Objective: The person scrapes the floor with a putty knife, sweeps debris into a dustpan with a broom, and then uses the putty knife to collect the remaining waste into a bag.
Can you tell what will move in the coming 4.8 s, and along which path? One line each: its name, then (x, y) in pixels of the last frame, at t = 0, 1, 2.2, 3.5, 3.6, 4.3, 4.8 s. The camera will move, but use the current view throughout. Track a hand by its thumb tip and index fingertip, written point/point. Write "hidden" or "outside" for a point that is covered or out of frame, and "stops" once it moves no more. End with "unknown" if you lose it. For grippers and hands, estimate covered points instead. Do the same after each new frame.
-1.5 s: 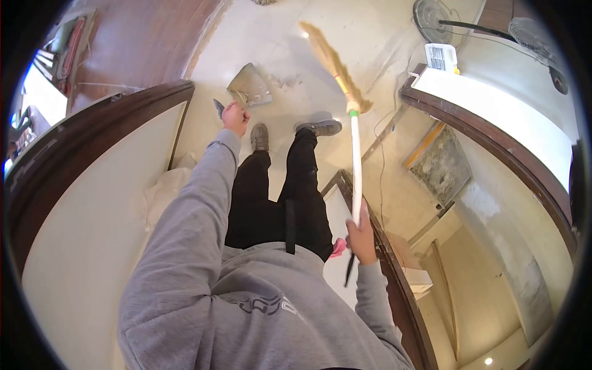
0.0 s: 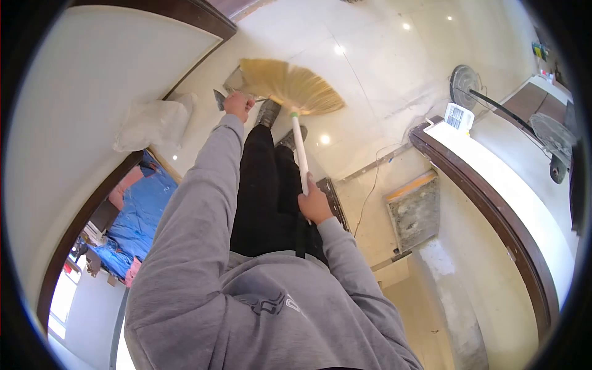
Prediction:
straw broom with white handle: (295, 115) (261, 171) (192, 257) (210, 258) (206, 258) (177, 272) (152, 271)
long-handled metal dustpan: (237, 81) (210, 128) (230, 155) stops
putty knife: (220, 99) (203, 155) hidden hidden hidden hidden hidden
pink cloth: hidden hidden (307, 310) outside outside outside (281, 357)
left hand: (242, 93)/(242, 90) (219, 146)/(220, 144) (201, 275)/(203, 266) (203, 278)/(209, 265) (201, 278)/(207, 265) (185, 286)/(189, 278) (173, 285)/(175, 279)
right hand: (304, 194)/(315, 170) (286, 240)/(292, 219) (316, 300)/(319, 294) unknown

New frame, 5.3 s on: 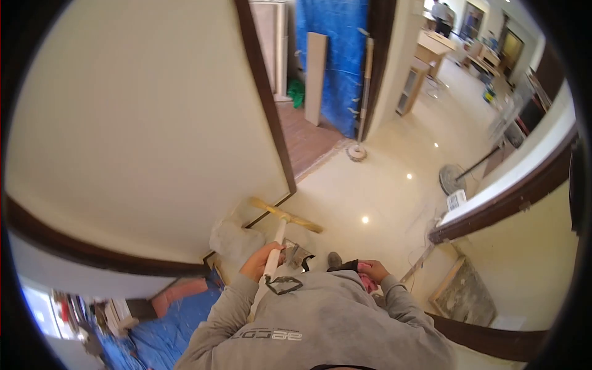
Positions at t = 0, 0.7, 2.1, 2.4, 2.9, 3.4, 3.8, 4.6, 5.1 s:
straw broom with white handle: (282, 225) (316, 211) (319, 214) (326, 212) (321, 208) (311, 206) (301, 206) (301, 216) (296, 216)
pink cloth: (366, 277) (375, 261) hidden hidden (367, 269) stops
left hand: (281, 247)/(284, 249) (301, 232)/(305, 235) (298, 234)/(303, 239) (304, 232)/(308, 236) (301, 230)/(305, 234) (296, 231)/(301, 234) (288, 232)/(295, 236) (289, 242)/(296, 245) (289, 243)/(295, 243)
right hand: (360, 269)/(357, 264) (367, 257)/(363, 254) (359, 266)/(361, 268) (365, 264)/(369, 258) (384, 242)/(387, 239) unknown

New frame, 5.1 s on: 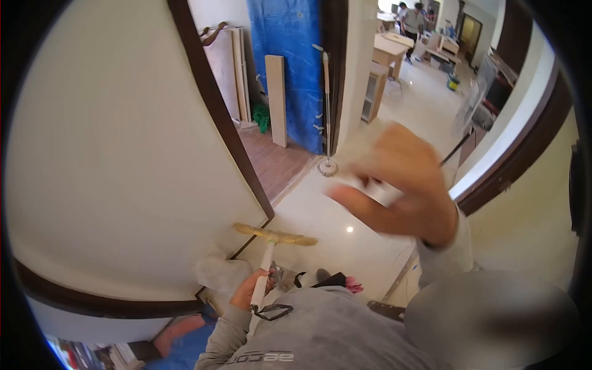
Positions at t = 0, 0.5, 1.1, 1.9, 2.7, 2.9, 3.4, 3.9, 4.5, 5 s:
straw broom with white handle: (270, 246) (268, 244) (265, 241) (310, 231) (306, 229) (291, 229) (286, 249) (289, 245) (337, 274) (332, 290)
long-handled metal dustpan: (285, 278) (285, 278) (285, 278) (285, 278) (285, 278) (280, 277) (270, 298) (265, 297) (269, 281) (271, 279)
putty knife: hidden hidden hidden (289, 253) (269, 277) (268, 280) (248, 312) (250, 306) (252, 292) (260, 280)
left hand: (267, 273)/(273, 272) (267, 259)/(271, 256) (275, 268)/(279, 268) (300, 260)/(301, 262) (274, 269)/(278, 273) (278, 275)/(278, 276) (259, 309)/(260, 309) (258, 302)/(258, 304) (261, 290)/(260, 291) (270, 286)/(269, 285)
right hand: (344, 188)/(358, 169) (203, 112)/(205, 105) (277, 223)/(287, 223) (325, 229)/(325, 234) (332, 241)/(334, 241) (319, 245)/(319, 239) (313, 259)/(312, 252) (314, 267)/(314, 259) (353, 307)/(356, 298) (317, 310)/(319, 311)

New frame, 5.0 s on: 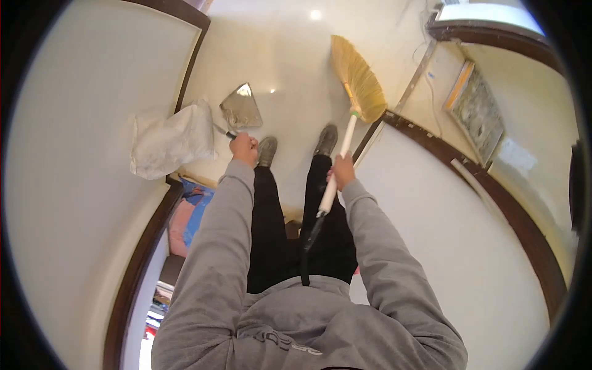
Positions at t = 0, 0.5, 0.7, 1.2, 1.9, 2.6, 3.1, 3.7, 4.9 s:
straw broom with white handle: (354, 115) (259, 153) (286, 157) (295, 113) (284, 148) (266, 174) (272, 193) (248, 162) (258, 201)
long-handled metal dustpan: (240, 107) (232, 114) (236, 112) (226, 134) (223, 134) (232, 167) (229, 172) (227, 183) (229, 202)
putty knife: (226, 132) (226, 132) (215, 141) (207, 160) (217, 178) (229, 199) (228, 205) (229, 217) (241, 241)
left hand: (246, 134)/(244, 134) (247, 139)/(245, 138) (236, 142)/(233, 143) (228, 154)/(226, 155) (230, 169)/(228, 172) (238, 185)/(238, 188) (237, 192)/(237, 194) (236, 205)/(236, 206) (238, 237)/(240, 239)
right hand: (338, 156)/(340, 154) (275, 208)/(273, 198) (309, 235)/(310, 219) (293, 168)/(308, 155) (316, 244)/(326, 222) (319, 222)/(321, 202) (346, 256)/(345, 228) (318, 211)/(320, 186) (330, 242)/(332, 218)

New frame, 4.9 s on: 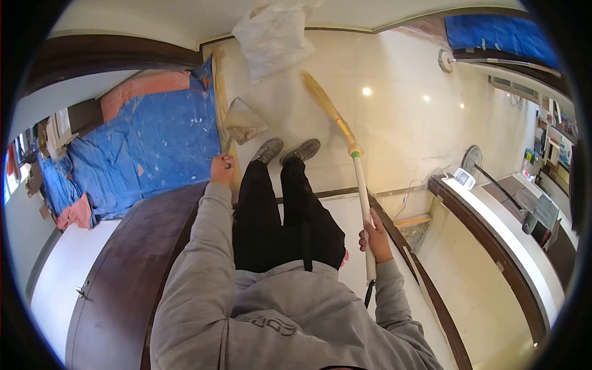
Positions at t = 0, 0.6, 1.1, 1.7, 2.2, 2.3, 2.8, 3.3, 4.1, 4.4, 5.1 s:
straw broom with white handle: (355, 154) (358, 162) (331, 134) (406, 129) (377, 93) (371, 84) (378, 55) stops
long-handled metal dustpan: (243, 121) (224, 123) (231, 109) (263, 97) (263, 42) (259, 33) (245, 30) (251, 11) outside outside outside
putty knife: (225, 159) (162, 176) (149, 182) (166, 160) (162, 118) (158, 116) (159, 115) (135, 119) (100, 83) (126, 89) (142, 89)
white plastic bag: (274, 39) (274, 39) (274, 39) (274, 39) (274, 39) (274, 39) (274, 39) (274, 39) (279, 42) (286, 44) (284, 49)
left hand: (227, 154)/(226, 157) (175, 171)/(176, 174) (162, 175)/(165, 178) (180, 157)/(184, 160) (174, 123)/(181, 125) (172, 122)/(180, 123) (171, 124)/(179, 121) (150, 134)/(161, 127) (135, 104)/(135, 99) (163, 109)/(161, 107) (185, 103)/(180, 102)
right hand: (365, 223)/(370, 210) (375, 227)/(377, 214) (354, 170)/(354, 173) (445, 140)/(442, 140) (421, 45)/(420, 40) (414, 34)/(414, 30) (412, 12)/(405, 7) (313, 16)/(309, 2) (305, 61)/(300, 62) (297, 64)/(294, 66) (295, 73)/(293, 75)

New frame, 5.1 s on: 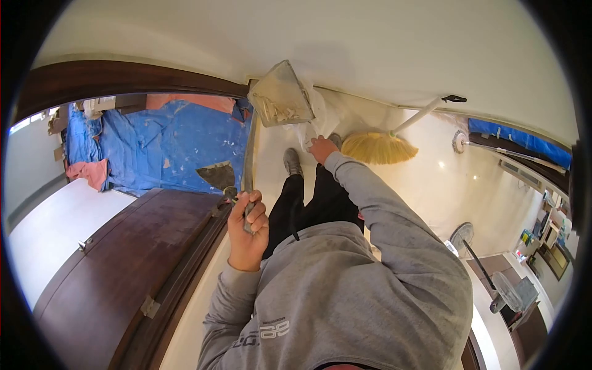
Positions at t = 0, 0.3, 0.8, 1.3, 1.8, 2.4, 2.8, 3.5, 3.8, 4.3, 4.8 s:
long-handled metal dustpan: (280, 95) (277, 99) (273, 92) (270, 96) (283, 105) (293, 108) (297, 105) (305, 107) (309, 109) (322, 120) (332, 118)
putty knife: (221, 179) (234, 169) (244, 161) (247, 175) (265, 187) (272, 197) (283, 194) (277, 195) (287, 193) (280, 192) (273, 184)
white plastic bag: (316, 115) (318, 106) (313, 106) (303, 126) (303, 124) (309, 123) (310, 119) (314, 119) (310, 121) (316, 117) (323, 118)
left hand: (244, 197)/(242, 196) (258, 183)/(256, 182) (275, 175)/(269, 177) (281, 193)/(275, 195) (288, 209)/(283, 211) (284, 213)/(280, 214) (279, 215)/(274, 212) (261, 215)/(260, 205) (263, 215)/(264, 207) (263, 207)/(265, 202) (255, 200)/(255, 198)
right hand: (315, 151)/(314, 151) (318, 140)/(315, 139) (325, 118)/(324, 117) (306, 148)/(308, 145) (318, 137)/(317, 134) (337, 117)/(336, 116) (348, 115)/(347, 109) (353, 119)/(351, 117) (341, 129)/(340, 124) (342, 136)/(341, 136) (341, 145)/(342, 145)

